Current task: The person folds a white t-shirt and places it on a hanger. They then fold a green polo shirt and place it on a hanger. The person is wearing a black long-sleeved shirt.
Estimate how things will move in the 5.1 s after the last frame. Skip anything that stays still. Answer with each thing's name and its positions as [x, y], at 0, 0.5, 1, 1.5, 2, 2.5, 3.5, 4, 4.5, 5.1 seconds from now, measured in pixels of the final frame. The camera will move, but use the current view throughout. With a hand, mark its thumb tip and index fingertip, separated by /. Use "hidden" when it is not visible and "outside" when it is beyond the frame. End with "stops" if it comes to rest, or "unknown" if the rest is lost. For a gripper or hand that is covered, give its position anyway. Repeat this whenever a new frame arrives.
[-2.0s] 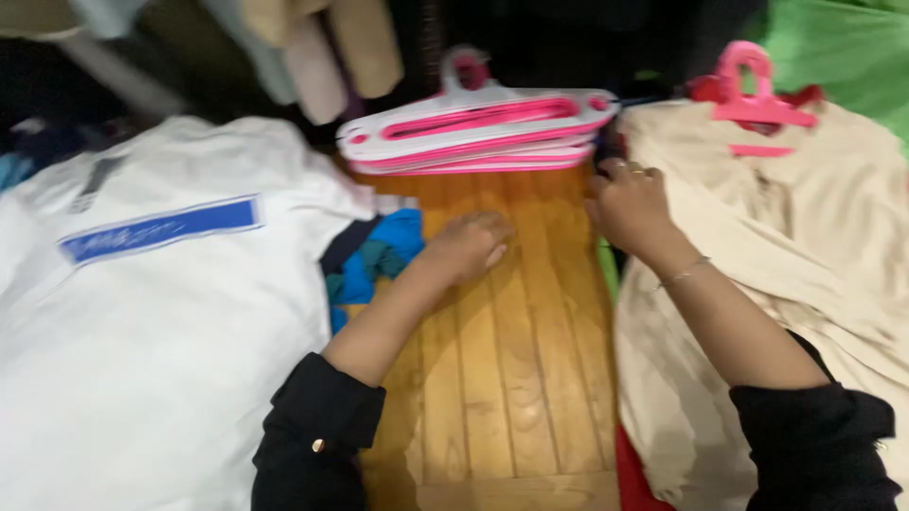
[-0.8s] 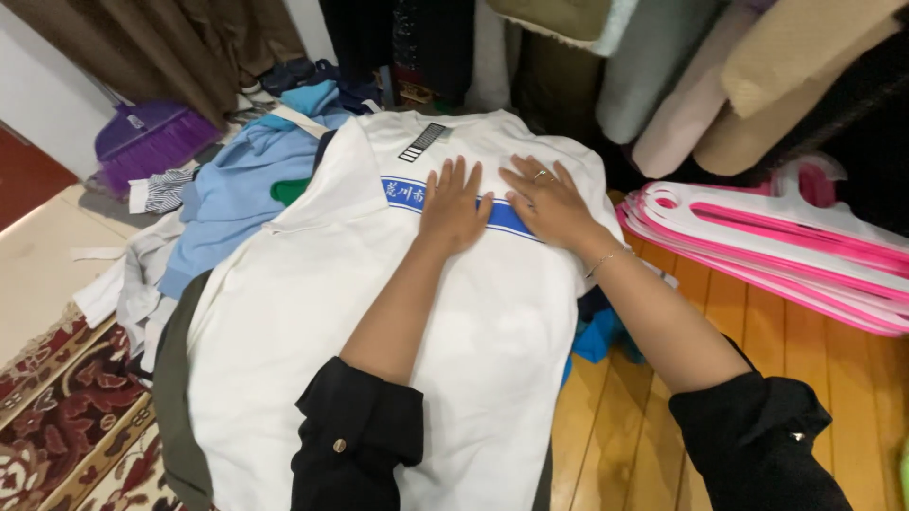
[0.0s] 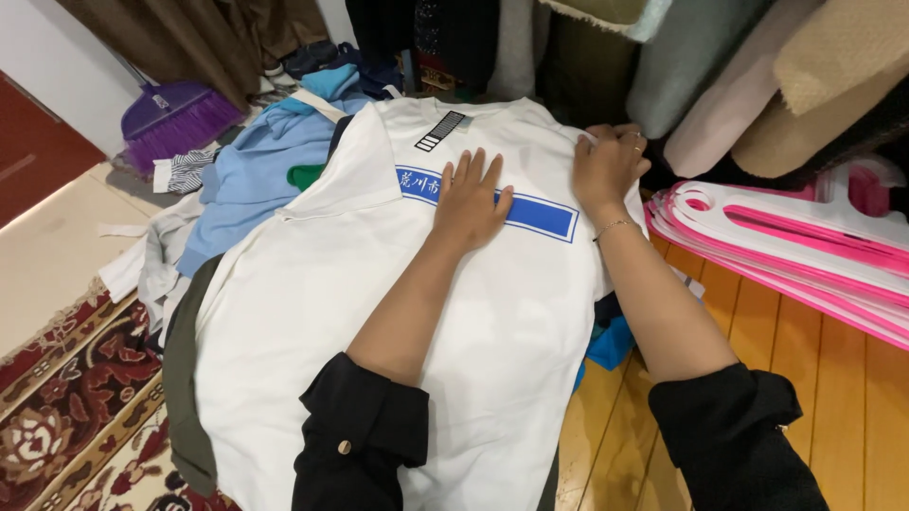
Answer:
white t-shirt with blue banner: [419, 291] [419, 292] [419, 292] [417, 297] [414, 301] [413, 325] [456, 382] [645, 445] [736, 450] [767, 457]
left hand: [512, 188]/[499, 160] [509, 188]/[497, 160] [508, 189]/[494, 152] [504, 180]/[502, 171] [524, 190]/[531, 172] [439, 169]/[403, 140] [552, 254]/[549, 247] [628, 274]/[625, 271] [606, 195]/[599, 200] [598, 212]/[610, 167]
right hand: [581, 140]/[589, 135] [582, 142]/[588, 127] [550, 151]/[551, 148] [521, 191]/[526, 151] [531, 210]/[535, 192] [537, 296]/[567, 278] [704, 453]/[681, 415] outside outside outside

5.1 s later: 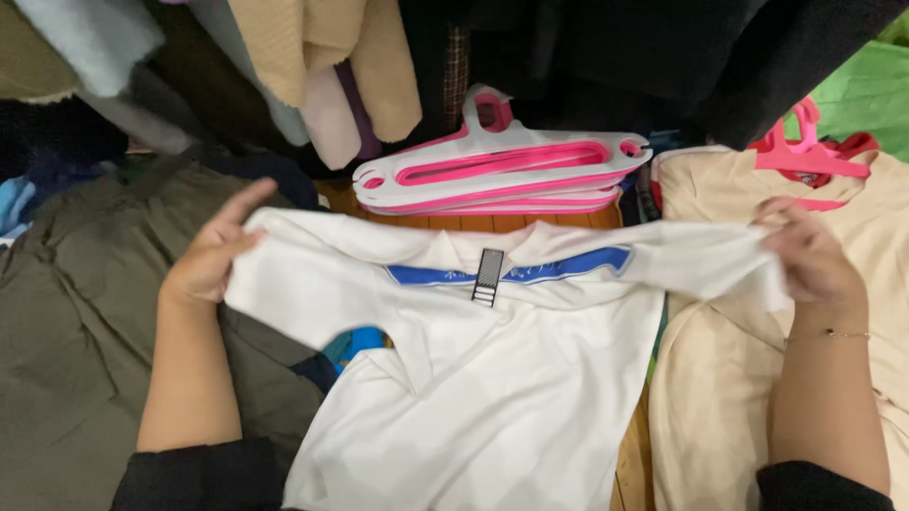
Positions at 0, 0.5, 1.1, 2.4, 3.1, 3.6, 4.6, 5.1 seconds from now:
white t-shirt with blue banner: [497, 362] [498, 350] [499, 347] [490, 315] [526, 374] stops
left hand: [262, 236]/[268, 186] [269, 208]/[271, 204] [381, 283]/[351, 300] [321, 221]/[323, 217] [446, 286]/[455, 267] [494, 301]/[478, 258] [475, 259]/[477, 245] [465, 259]/[464, 244]
right hand: [763, 244]/[765, 215] [798, 197]/[813, 181] [622, 272]/[640, 274] [739, 206]/[750, 204] [587, 302]/[575, 264] [547, 334]/[538, 286] [543, 224]/[550, 180] [556, 216]/[555, 190]

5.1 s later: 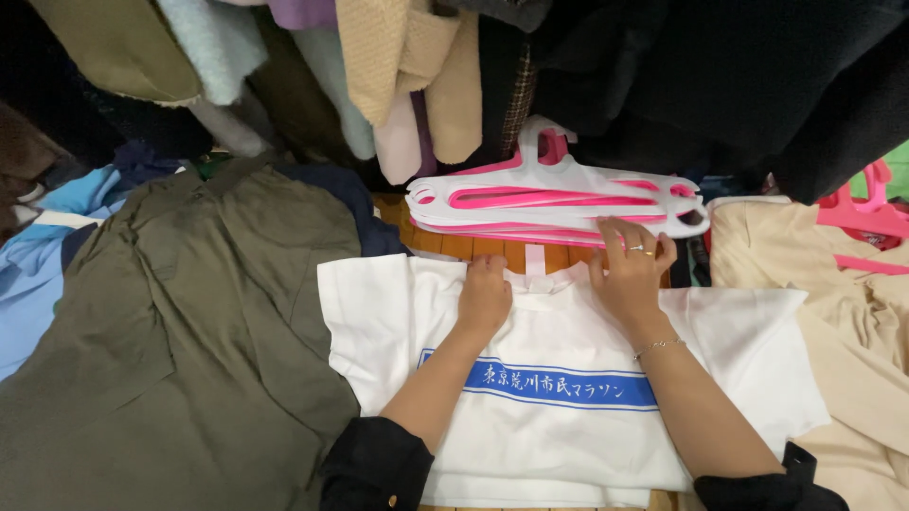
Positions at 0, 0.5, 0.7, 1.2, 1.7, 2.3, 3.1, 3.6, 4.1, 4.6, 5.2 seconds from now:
white plastic hanger: [557, 192] [549, 189] [546, 191] [540, 193] [644, 259] [648, 277] [644, 270] [627, 273] [586, 276] [567, 278] [544, 254]
left hand: [501, 281]/[502, 265] [495, 271]/[494, 271] [496, 271]/[495, 274] [498, 275]/[500, 265] [492, 279]/[494, 273] [486, 273]/[494, 244] [490, 269]/[491, 235] [507, 265]/[512, 235] [558, 284]/[548, 229] [528, 321]/[526, 244] [512, 306]/[502, 229]
right hand: [598, 248]/[600, 222] [618, 252]/[664, 202] [623, 250]/[665, 198] [630, 265]/[675, 215] [740, 331]/[805, 275] [745, 333]/[810, 280] [738, 333]/[800, 279] [723, 339]/[780, 280] [685, 344]/[732, 281] [668, 343]/[707, 276] [574, 336]/[566, 309]

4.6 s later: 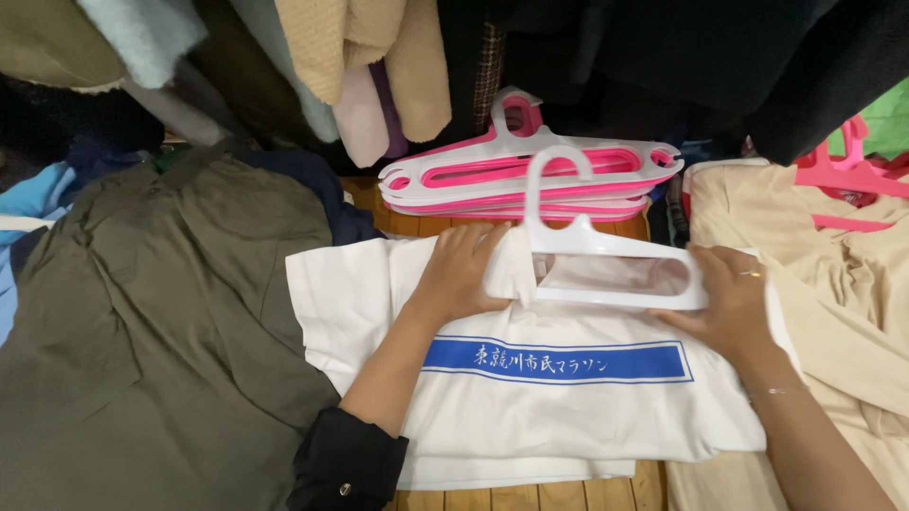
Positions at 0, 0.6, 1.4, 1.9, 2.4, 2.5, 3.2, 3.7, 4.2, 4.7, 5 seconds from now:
white plastic hanger: [551, 255] [527, 233] [522, 221] [525, 214] [524, 215] [523, 215] [524, 221] [523, 229] [532, 242] [544, 258] [555, 263]
left hand: [513, 302]/[508, 223] [497, 287]/[482, 209] [497, 283]/[471, 204] [502, 285]/[469, 204] [480, 235]/[463, 218] [478, 232]/[463, 218] [478, 237]/[460, 223] [482, 241]/[462, 228] [486, 249]/[475, 230] [501, 262]/[492, 238] [513, 267]/[506, 245]
right hand: [656, 316]/[694, 246] [561, 315]/[552, 288] [614, 288]/[620, 295] [661, 251]/[661, 254] [670, 229]/[698, 228] [668, 226]/[709, 202] [686, 217]/[695, 198] [695, 217]/[688, 230] [677, 227]/[676, 253] [621, 257]/[639, 270] [570, 292]/[588, 299]

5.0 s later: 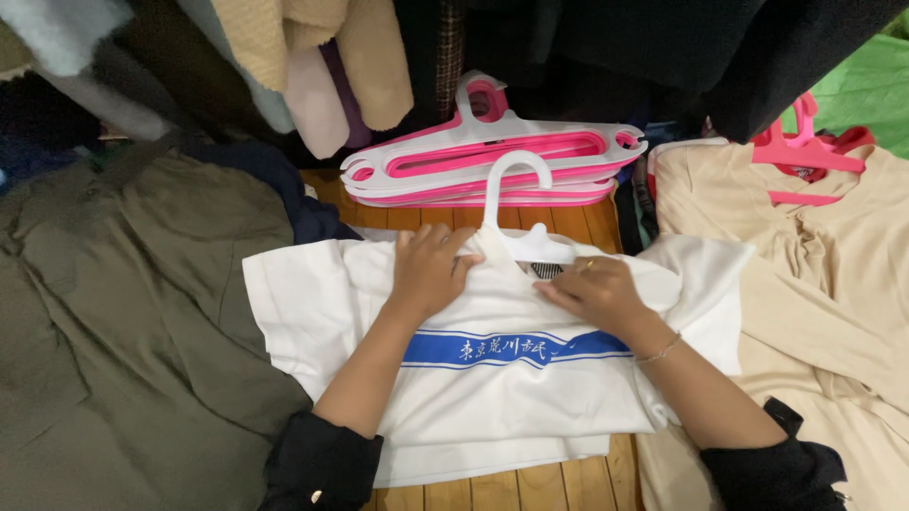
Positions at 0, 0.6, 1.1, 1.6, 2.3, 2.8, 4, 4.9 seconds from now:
white t-shirt with blue banner: [514, 358] [515, 353] [518, 347] [518, 349] [506, 351] [527, 361] [757, 324] [765, 316]
white plastic hanger: [523, 251] [501, 227] [525, 217] [520, 221] [505, 224] [540, 213] [811, 157] [788, 153]
left hand: [481, 258]/[473, 235] [456, 241]/[441, 219] [439, 229]/[427, 209] [455, 276]/[447, 203] [440, 283]/[431, 211] [481, 285]/[468, 207] [741, 214]/[750, 139] [739, 201]/[732, 139]
right hand: [538, 280]/[556, 286] [593, 238]/[600, 206] [619, 220]/[617, 203] [608, 228]/[609, 209] [615, 379]/[620, 294] [643, 362]/[649, 306] outside outside

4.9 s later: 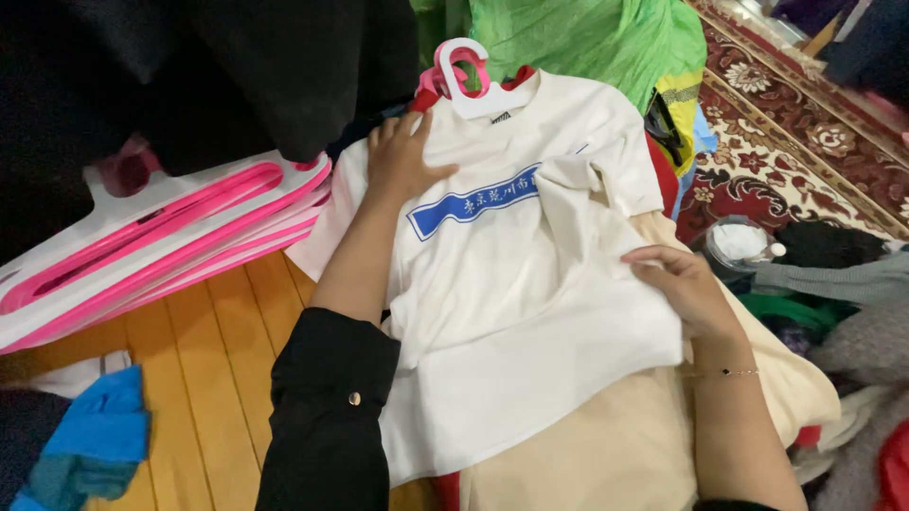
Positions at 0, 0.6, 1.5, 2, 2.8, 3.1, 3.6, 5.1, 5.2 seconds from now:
white t-shirt with blue banner: [518, 270] [518, 277] [555, 330] [569, 353] [544, 349] [543, 350] [543, 350] [541, 298] [539, 298]
left hand: [458, 171]/[428, 114] [569, 459]/[559, 406] [584, 510]/[589, 489] outside outside [626, 458]/[628, 414] [522, 311]/[515, 261] [429, 202]/[425, 189] [427, 202]/[424, 190]
right hand: [638, 269]/[633, 254] [667, 251]/[667, 249] [835, 294]/[846, 254] [897, 348]/outside [892, 385]/[875, 367] [703, 321]/[720, 295] [599, 235]/[605, 212] [675, 135]/[693, 163] [644, 151]/[675, 177]

